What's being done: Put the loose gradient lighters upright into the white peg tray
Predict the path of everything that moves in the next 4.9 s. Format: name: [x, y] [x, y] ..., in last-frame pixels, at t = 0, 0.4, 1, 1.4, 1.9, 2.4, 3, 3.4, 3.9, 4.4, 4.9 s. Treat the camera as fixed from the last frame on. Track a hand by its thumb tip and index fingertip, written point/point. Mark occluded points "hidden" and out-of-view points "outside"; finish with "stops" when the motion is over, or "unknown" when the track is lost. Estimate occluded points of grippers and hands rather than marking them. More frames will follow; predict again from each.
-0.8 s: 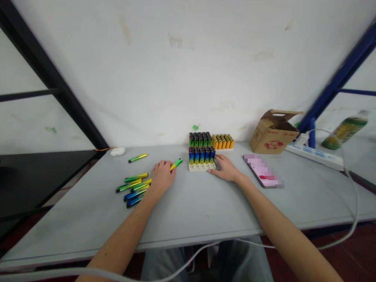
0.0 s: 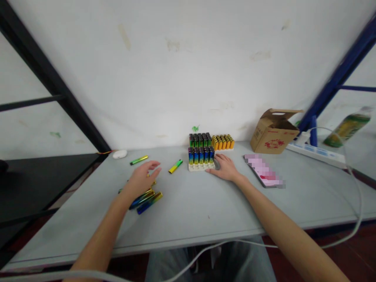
blue-yellow gradient lighter: [139, 194] [139, 194] [146, 189] [158, 158] [197, 168] [198, 164] [201, 163] [202, 165] [201, 166] [201, 167] [197, 168]
left hand: [160, 168]/[160, 165] [131, 200]/[128, 199] [142, 191]/[136, 195] [158, 156]/[152, 150] [194, 162]/[196, 159] [196, 166]/[197, 164] [202, 173]/[203, 174] [203, 176]/[203, 178] [203, 179]/[206, 175] [204, 177]/[205, 179] [204, 173]/[204, 173]
right hand: [207, 170]/[212, 156] [206, 170]/[212, 157] [206, 169]/[212, 157] [209, 162]/[214, 152] [206, 165]/[202, 162] [202, 168]/[198, 163] [207, 160]/[202, 157] [206, 160]/[203, 161] [205, 161]/[202, 164] [205, 161]/[201, 163] [200, 166]/[196, 166]

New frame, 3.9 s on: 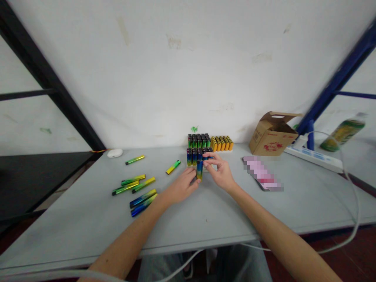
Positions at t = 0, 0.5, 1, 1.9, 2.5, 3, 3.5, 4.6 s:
blue-yellow gradient lighter: [200, 168] [199, 169] [196, 170] [178, 165] [181, 168] stops
left hand: [201, 181]/[204, 178] [203, 180]/[204, 182] [203, 175]/[202, 175] [174, 154]/[180, 170] [181, 160]/[181, 174] stops
right hand: [204, 163]/[201, 166] [204, 163]/[200, 165] [198, 169]/[194, 168] [219, 153]/[213, 158] [217, 155]/[212, 161] stops

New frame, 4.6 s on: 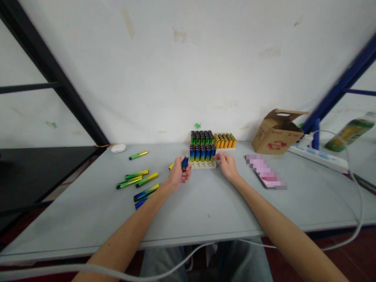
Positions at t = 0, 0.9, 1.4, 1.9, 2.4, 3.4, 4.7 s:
green-yellow gradient lighter: [172, 165] [172, 165] [172, 165] [176, 163] [178, 162] [196, 158] [175, 162]
blue-yellow gradient lighter: [184, 164] [193, 164] [203, 163] [215, 155] stops
left hand: [184, 158]/[186, 169] [198, 162]/[197, 161] [202, 166]/[202, 164] [189, 159]/[190, 161] [179, 166]/[176, 160] [193, 164]/[192, 159] [149, 196]/[146, 189]
right hand: [220, 153]/[213, 159] [209, 160]/[206, 156] [207, 158]/[207, 153] [216, 154]/[216, 151] [217, 155]/[216, 152] [203, 167]/[200, 171] [205, 169]/[206, 176]

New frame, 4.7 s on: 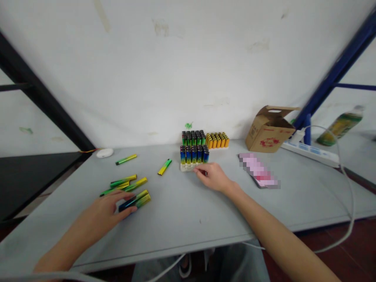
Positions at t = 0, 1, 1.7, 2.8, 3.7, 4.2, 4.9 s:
blue-yellow gradient lighter: [133, 201] [176, 162] [184, 170] [191, 168] [187, 168] [186, 170] [185, 172]
left hand: [137, 204]/[135, 196] [181, 164]/[179, 160] [189, 169]/[183, 158] [196, 176]/[195, 169] [195, 173]/[198, 172] [194, 175]/[189, 175] [189, 175]/[186, 175]
right hand: [197, 171]/[198, 179] [199, 164]/[196, 154] [190, 171]/[189, 173] [194, 164]/[193, 163] [196, 164]/[192, 163] [192, 167]/[189, 169] [193, 169]/[191, 177]

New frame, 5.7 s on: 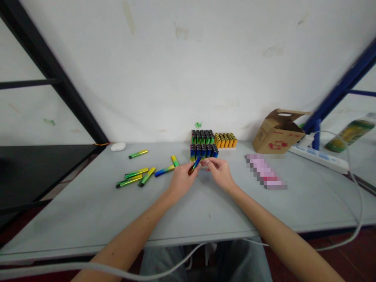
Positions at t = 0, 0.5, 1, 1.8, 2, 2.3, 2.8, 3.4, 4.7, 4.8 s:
blue-yellow gradient lighter: [195, 165] [199, 166] [201, 170] [201, 169] [197, 168] [186, 163] stops
left hand: [199, 168]/[199, 170] [206, 169]/[207, 173] [205, 168]/[208, 176] [205, 171]/[207, 173] [198, 163]/[202, 170] [182, 152]/[187, 170] [184, 154]/[189, 170] [185, 156]/[188, 169] stops
right hand: [204, 160]/[201, 163] [205, 162]/[203, 163] [204, 163]/[205, 172] [226, 145]/[206, 149] [225, 145]/[206, 148] [223, 146]/[206, 150] stops

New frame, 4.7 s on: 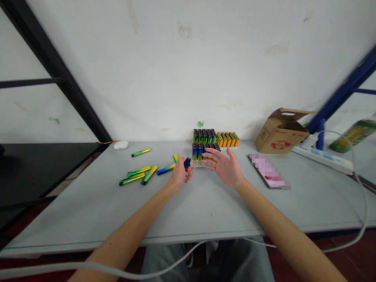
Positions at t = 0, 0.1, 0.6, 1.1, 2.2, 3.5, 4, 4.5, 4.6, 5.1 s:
blue-yellow gradient lighter: [187, 164] [187, 165] [188, 165] [193, 164] [213, 154] stops
blue-yellow gradient lighter: [166, 169] [166, 169] [166, 169] [166, 169] [166, 169] hidden [171, 167] [168, 168] [169, 168] [187, 171]
left hand: [186, 157]/[188, 169] [187, 157]/[188, 169] [187, 157]/[189, 170] [193, 160]/[196, 163] [197, 167]/[198, 167] [179, 162]/[173, 151] [170, 158]/[171, 158] [186, 169]/[179, 158] [180, 168]/[176, 156] [186, 167]/[189, 158]
right hand: [226, 146]/[208, 150] [226, 146]/[207, 150] [228, 145]/[211, 149] [222, 148]/[212, 152] [215, 154]/[214, 151] [208, 166]/[215, 146] [209, 166]/[213, 149] stops

